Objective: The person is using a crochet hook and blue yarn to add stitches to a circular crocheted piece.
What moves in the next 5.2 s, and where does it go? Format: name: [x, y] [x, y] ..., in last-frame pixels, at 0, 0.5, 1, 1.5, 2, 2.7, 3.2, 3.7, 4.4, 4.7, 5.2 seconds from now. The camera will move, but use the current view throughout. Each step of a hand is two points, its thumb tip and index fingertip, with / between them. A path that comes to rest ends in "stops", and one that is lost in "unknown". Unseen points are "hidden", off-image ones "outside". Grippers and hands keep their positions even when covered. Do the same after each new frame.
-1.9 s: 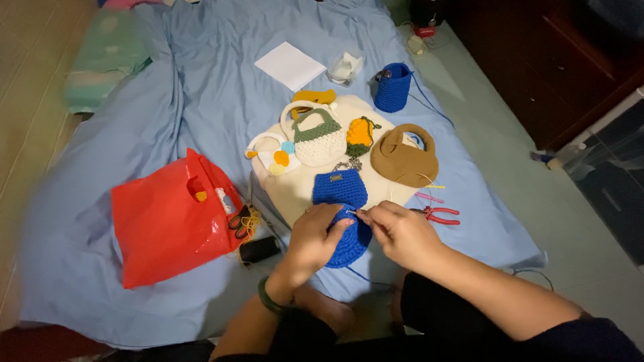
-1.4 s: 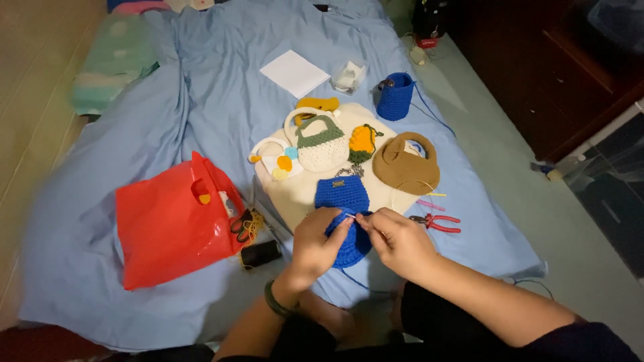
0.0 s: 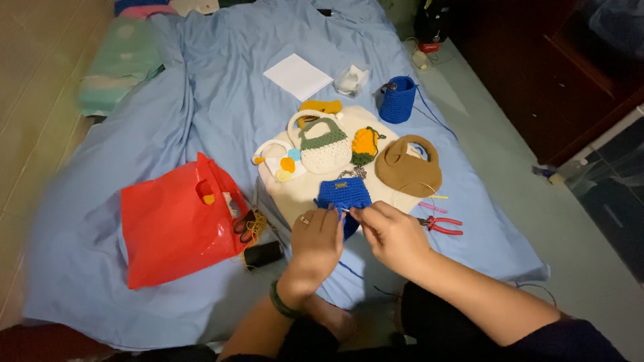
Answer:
round blue crocheted piece: [348, 224] [347, 228] [348, 225] [342, 236] [357, 238] [351, 241] [357, 230] [352, 240] [362, 272] [370, 265] [363, 299]
yellow-handled crochet hook: [349, 210] [353, 209] [348, 208] [357, 206] [371, 205] [356, 214] [353, 213] [355, 210] [399, 243] [390, 244] [399, 255]
left hand: [346, 212]/[336, 222] [346, 207]/[331, 205] [338, 210]/[322, 186] [339, 218]/[328, 184] [351, 225]/[342, 192] [347, 220]/[340, 211] [352, 223]/[347, 199] [344, 220]/[333, 192] [361, 251]/[369, 238] [386, 258]/[378, 231] [382, 286]/[380, 269]
right hand: [365, 223]/[358, 222] [358, 215]/[360, 202] [353, 212]/[349, 191] [358, 213]/[349, 200] [377, 212]/[362, 198] [378, 227]/[367, 227] [369, 220]/[364, 226] [361, 218]/[363, 207] [405, 239]/[403, 249] [396, 243]/[388, 241] [400, 257]/[402, 260]

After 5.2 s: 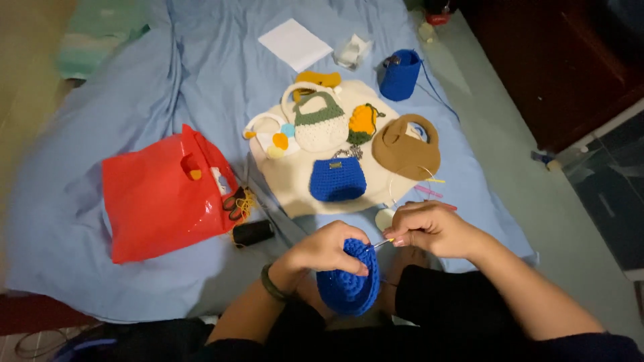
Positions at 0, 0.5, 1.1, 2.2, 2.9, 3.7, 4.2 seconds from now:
round blue crocheted piece: [349, 282] [350, 301] [350, 303] [364, 268] [369, 244] [373, 214] [360, 217]
yellow-handled crochet hook: [388, 240] [405, 260] [405, 264] [410, 233] [403, 215] [416, 199] [398, 210]
left hand: [369, 269]/[369, 252] [367, 293]/[376, 280] [364, 300]/[362, 289] [374, 261]/[366, 255] [364, 213]/[366, 217] [346, 196]/[353, 196] [314, 175]/[333, 184]
right hand: [390, 242]/[392, 245] [408, 260]/[414, 267] [414, 264]/[404, 262] [405, 242]/[413, 243] [387, 238]/[391, 234] [394, 223]/[397, 210] [381, 235]/[387, 223]

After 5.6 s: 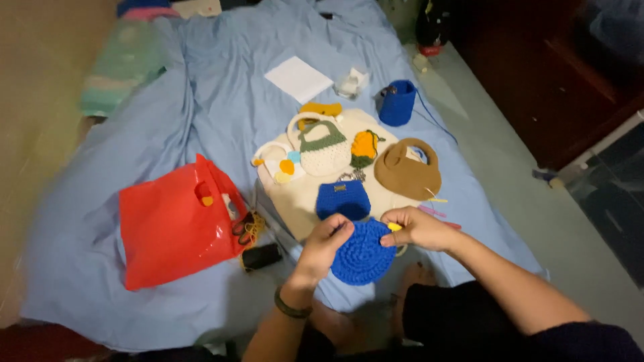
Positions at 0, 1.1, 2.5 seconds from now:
left hand: [352, 222]/[354, 232] [368, 242]/[363, 235] [353, 220]/[348, 221]
right hand: [376, 244]/[385, 241] [379, 254]/[377, 244] [377, 242]/[382, 228]

